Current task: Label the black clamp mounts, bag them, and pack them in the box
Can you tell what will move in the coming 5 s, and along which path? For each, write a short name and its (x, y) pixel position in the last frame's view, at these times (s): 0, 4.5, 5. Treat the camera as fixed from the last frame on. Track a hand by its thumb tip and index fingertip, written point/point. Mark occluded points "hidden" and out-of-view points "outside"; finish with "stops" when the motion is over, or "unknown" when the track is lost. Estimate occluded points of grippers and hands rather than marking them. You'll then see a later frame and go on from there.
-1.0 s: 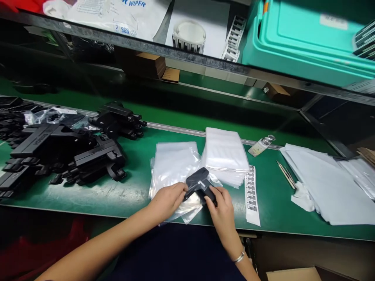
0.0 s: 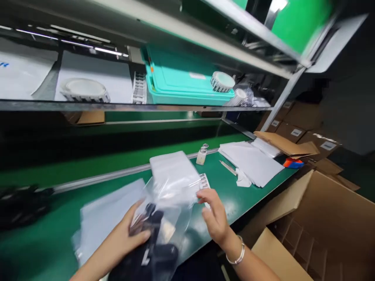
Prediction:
left hand: (154, 227)/(147, 193) (172, 229)/(177, 208) outside

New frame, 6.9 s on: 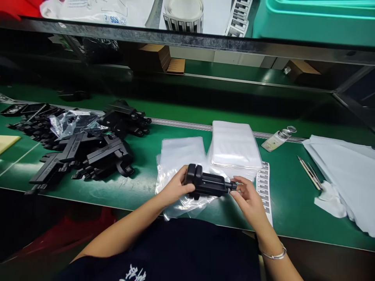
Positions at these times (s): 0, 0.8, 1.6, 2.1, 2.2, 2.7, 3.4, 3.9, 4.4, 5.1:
black clamp mount: (206, 183) (195, 196) (197, 195) (200, 192) (201, 194) (203, 194) (202, 185) (201, 183) (202, 182) (210, 179)
left hand: (196, 185)/(197, 171) (187, 191)/(191, 174) (188, 190)/(187, 174) (191, 182)/(191, 173) (193, 181)/(192, 174) (195, 176)/(196, 174) (189, 173)/(191, 169) (188, 177)/(188, 167) (190, 174)/(192, 166) (195, 165)/(199, 160)
right hand: (232, 191)/(231, 181) (227, 208)/(222, 199) (224, 198)/(221, 193) (230, 197)/(228, 184) (230, 195)/(228, 185) (233, 193)/(230, 184) (224, 189)/(221, 184) (224, 181)/(219, 181) (224, 182)/(221, 182) (232, 191)/(228, 174)

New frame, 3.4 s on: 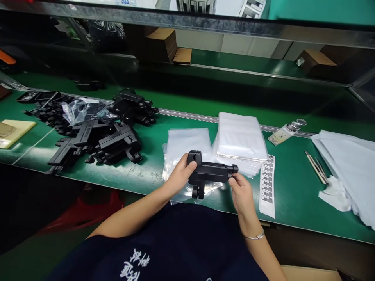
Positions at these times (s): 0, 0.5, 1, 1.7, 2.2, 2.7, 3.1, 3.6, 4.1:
black clamp mount: (209, 173) (209, 170) (210, 170) (216, 167) (220, 180) (214, 174) (199, 181) (198, 172) (195, 167)
strip of barcode labels: (268, 185) (268, 185) (268, 185) (268, 185) (268, 185) (268, 185) (268, 185) (269, 185) (268, 194)
left hand: (196, 160)/(198, 157) (196, 163)/(195, 155) (198, 161)/(198, 154) (203, 152)/(206, 149) (215, 158)/(221, 153) (194, 167)/(203, 159) (193, 156)/(204, 164) (195, 159)/(195, 152) (242, 186)/(241, 185)
right hand: (229, 177)/(226, 173) (230, 169)/(224, 170) (230, 170)/(227, 171) (238, 178)/(234, 163) (236, 175)/(219, 172) (237, 178)/(230, 169) (207, 188)/(214, 175) (272, 182)/(267, 181) (277, 226)/(281, 225)

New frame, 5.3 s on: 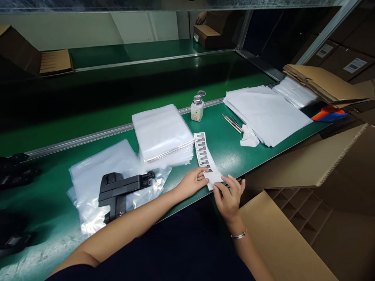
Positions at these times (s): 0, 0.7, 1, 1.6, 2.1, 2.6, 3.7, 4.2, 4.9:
black clamp mount: (121, 191) (135, 193) (130, 196) (129, 198) (130, 197) (127, 200) (138, 174) (147, 166) (185, 176)
small barcode label: (211, 176) (139, 196) (126, 199) (124, 201) (125, 200) (123, 201) (140, 170) hidden hidden
left hand: (209, 180)/(212, 171) (112, 198)/(120, 183) (115, 202)/(120, 187) (113, 203)/(119, 187) (114, 202)/(119, 187) (111, 214)/(120, 206) (127, 206)/(134, 196) (139, 230)/(153, 217) (111, 217)/(112, 220)
right hand: (216, 184)/(214, 185) (142, 190)/(147, 194) (128, 191)/(134, 197) (126, 193)/(133, 198) (126, 193)/(132, 198) (132, 189)/(134, 191) (147, 183)/(151, 164) (156, 176)/(152, 177) (175, 180)/(162, 189)

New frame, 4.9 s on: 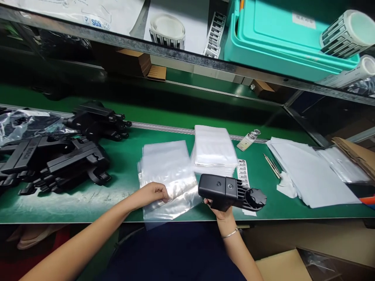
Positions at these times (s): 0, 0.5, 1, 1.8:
black clamp mount: (230, 193) (211, 217) (173, 200) (96, 167)
left hand: (168, 196)/(165, 199) (176, 197)/(174, 200) (176, 188)/(179, 185) (94, 180)/(81, 164)
right hand: (226, 192)/(208, 194) (216, 203)/(202, 197) unknown

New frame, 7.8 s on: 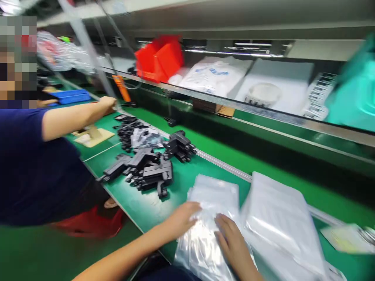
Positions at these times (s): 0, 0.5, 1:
clear plastic bag: (210, 230) (202, 210) (210, 230)
right hand: (218, 230)/(213, 218) (210, 223)/(209, 210) (223, 236)/(218, 223)

